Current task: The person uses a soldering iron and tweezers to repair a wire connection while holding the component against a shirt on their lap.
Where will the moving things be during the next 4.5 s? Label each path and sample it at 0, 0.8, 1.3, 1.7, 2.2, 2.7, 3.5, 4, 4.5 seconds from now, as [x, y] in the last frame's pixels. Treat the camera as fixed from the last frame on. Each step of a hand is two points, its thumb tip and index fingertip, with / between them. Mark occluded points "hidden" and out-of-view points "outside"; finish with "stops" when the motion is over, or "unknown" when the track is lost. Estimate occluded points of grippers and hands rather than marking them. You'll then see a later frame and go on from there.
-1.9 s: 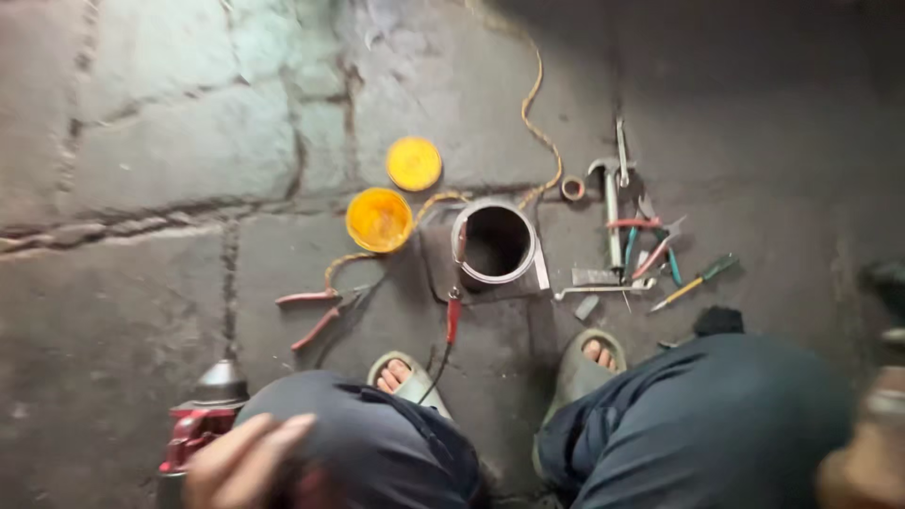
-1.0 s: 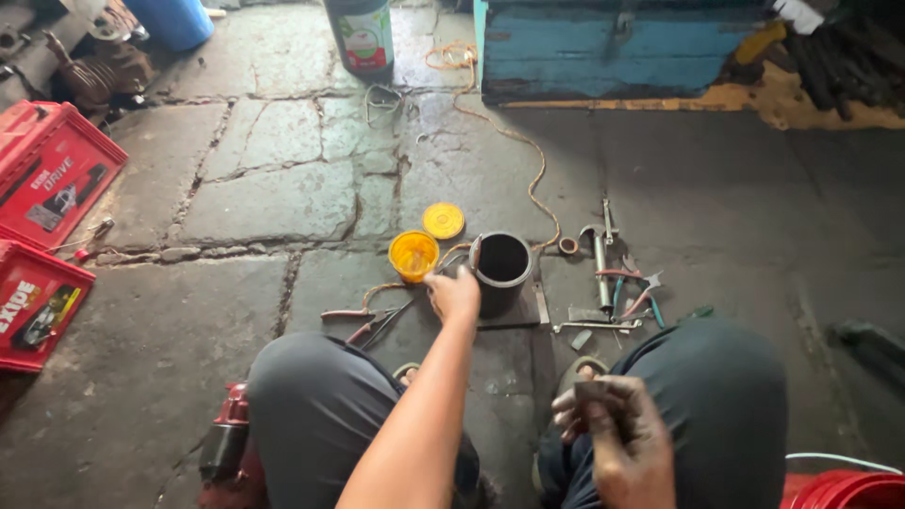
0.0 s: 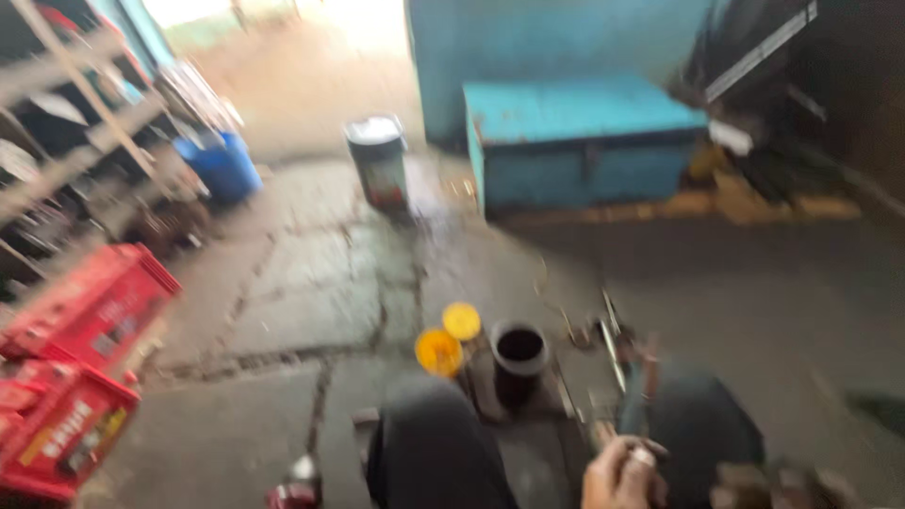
red-handled soldering iron: [645, 431] [616, 447] [623, 465] [658, 386] [533, 307] outside outside stops
small piece of dark sandpaper: [654, 470] [696, 472] [669, 447] [729, 451] [715, 451] [763, 483] outside outside [723, 499]
left hand: [648, 445]/[661, 445] [604, 465]/[625, 477] [622, 482]/[626, 493] [627, 379]/[628, 358] [524, 318]/[518, 308] outside outside stops

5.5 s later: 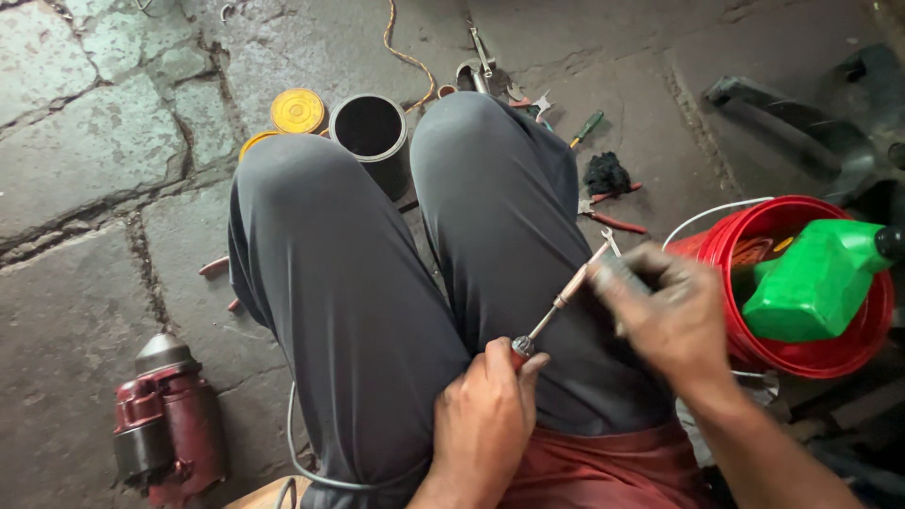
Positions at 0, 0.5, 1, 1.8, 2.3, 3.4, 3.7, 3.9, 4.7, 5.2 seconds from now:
small piece of dark sandpaper: [622, 273] [615, 280] [601, 298] [613, 280] [600, 290] [608, 291] [619, 268] [615, 268] [624, 264] [609, 293]
left hand: [540, 356]/[510, 354] [540, 353]/[511, 362] [541, 354]/[508, 338] [533, 355]/[506, 347] [534, 353]/[509, 341] stops
right hand: [591, 276]/[590, 283] [610, 268]/[604, 276] [579, 290]/[579, 293] [584, 272]/[585, 277] [581, 284]/[582, 288] [584, 282]/[585, 291] [581, 271]/[586, 283] [578, 273]/[579, 279] [583, 276]/[581, 278] [587, 282]/[588, 288]

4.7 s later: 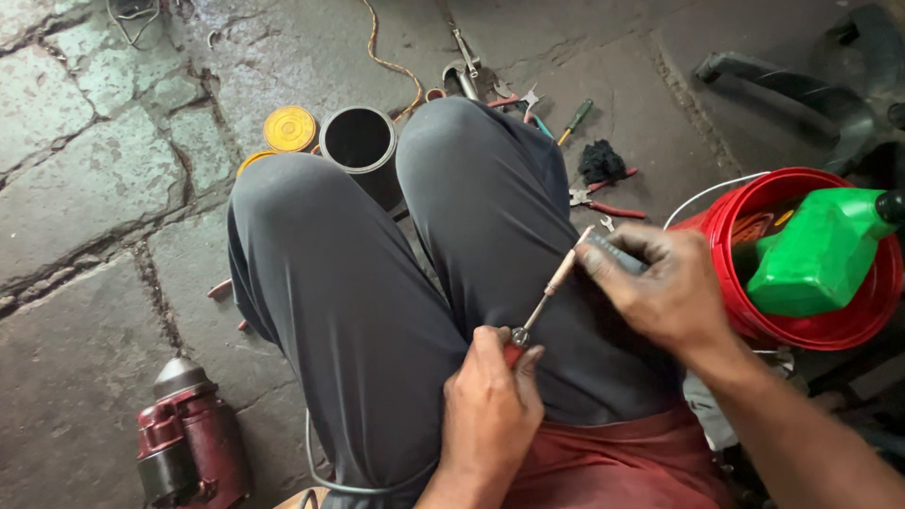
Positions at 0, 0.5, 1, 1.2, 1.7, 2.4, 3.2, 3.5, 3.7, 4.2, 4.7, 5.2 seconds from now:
small piece of dark sandpaper: [614, 254] [603, 284] [614, 258] [609, 260] [604, 268] [601, 277] [607, 264] [595, 284] [597, 284] [605, 263] [591, 286] [605, 260]

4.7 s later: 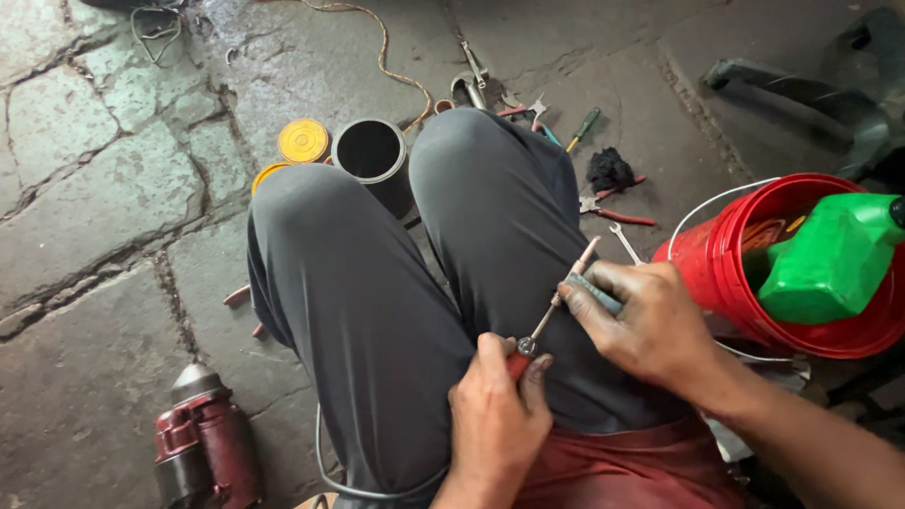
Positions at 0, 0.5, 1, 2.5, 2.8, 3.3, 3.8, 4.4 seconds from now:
red-handled soldering iron: [537, 329] [536, 326] [535, 330] [498, 237] [495, 234] [495, 235] stops
small piece of dark sandpaper: [594, 293] [608, 267] [602, 278] [571, 193] [575, 179] [587, 155] [570, 180] [568, 162]
left hand: [541, 356]/[511, 349] [540, 356]/[510, 350] [539, 356]/[510, 352] [502, 260]/[473, 259] [498, 262]/[473, 261] [493, 266]/[469, 252] [489, 267]/[467, 248] [485, 271]/[466, 252]
right hand: [573, 285]/[577, 283] [570, 281]/[580, 282] [573, 270]/[581, 277] [549, 176]/[558, 200] [551, 175]/[562, 199] [557, 152]/[570, 182] [546, 161]/[551, 188] [529, 175]/[531, 185]

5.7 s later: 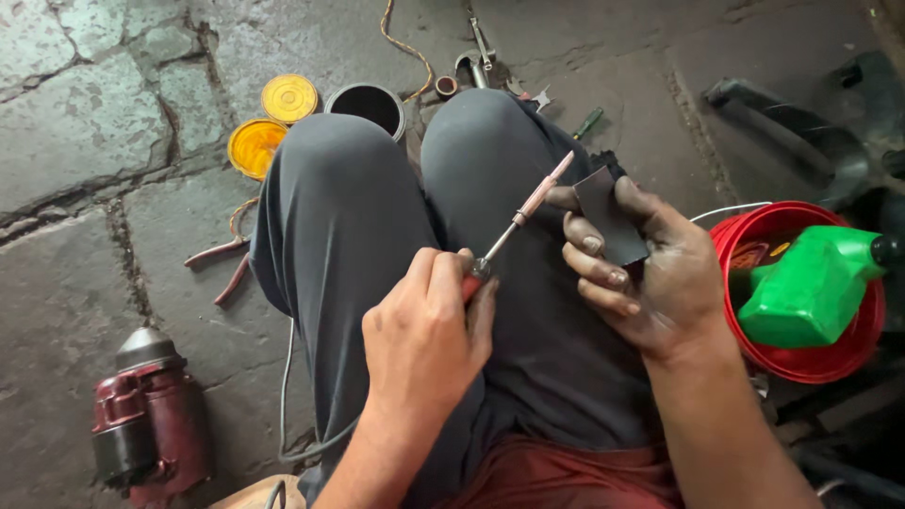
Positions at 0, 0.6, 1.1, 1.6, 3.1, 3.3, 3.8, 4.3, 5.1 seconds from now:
small piece of dark sandpaper: [609, 218] [574, 209] [564, 221] [552, 209] [558, 206] [552, 204] [554, 192] [549, 214] [556, 212]
right hand: [632, 181]/[555, 199] [562, 219]/[563, 187] [547, 225]/[544, 182] [528, 225]/[530, 197] [569, 228]/[534, 201] [566, 225]/[530, 198] [565, 209]/[527, 191] [567, 224]/[531, 202] [541, 203]/[557, 176]

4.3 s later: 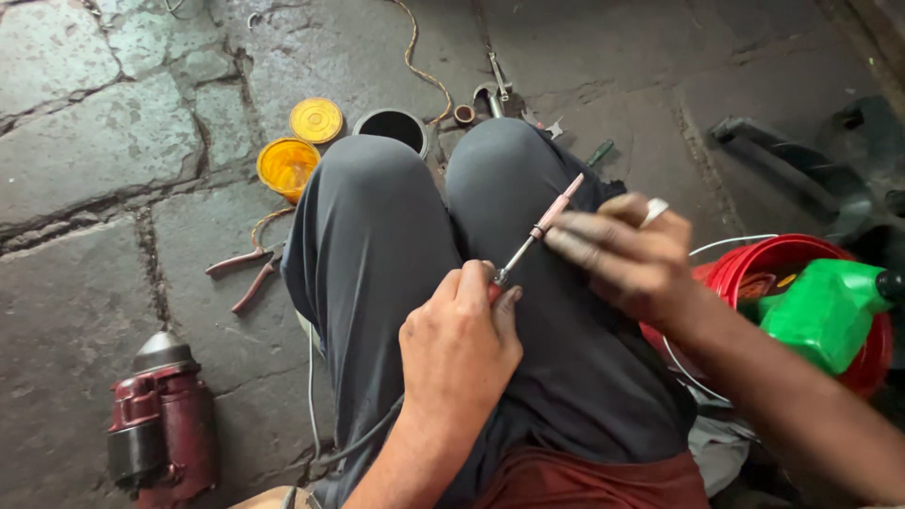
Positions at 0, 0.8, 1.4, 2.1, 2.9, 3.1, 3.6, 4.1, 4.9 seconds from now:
small piece of dark sandpaper: [573, 230] [577, 230] [589, 219] [577, 215] [584, 195] [582, 192] [569, 206] [563, 216] [576, 192]
left hand: [513, 291]/[493, 282] [512, 295]/[494, 288] [514, 293]/[493, 285] [511, 289]/[493, 279] [508, 289]/[493, 276] [506, 287]/[489, 269] [506, 284]/[484, 264] [506, 286]/[484, 269] [508, 286]/[486, 277]
right hand: [588, 241]/[556, 218] [564, 221]/[579, 197] [575, 215]/[568, 209] [554, 213]/[550, 228] [557, 201]/[554, 223] [553, 204]/[546, 217] [547, 200]/[542, 216] [544, 212]/[541, 222] [551, 203]/[544, 213]

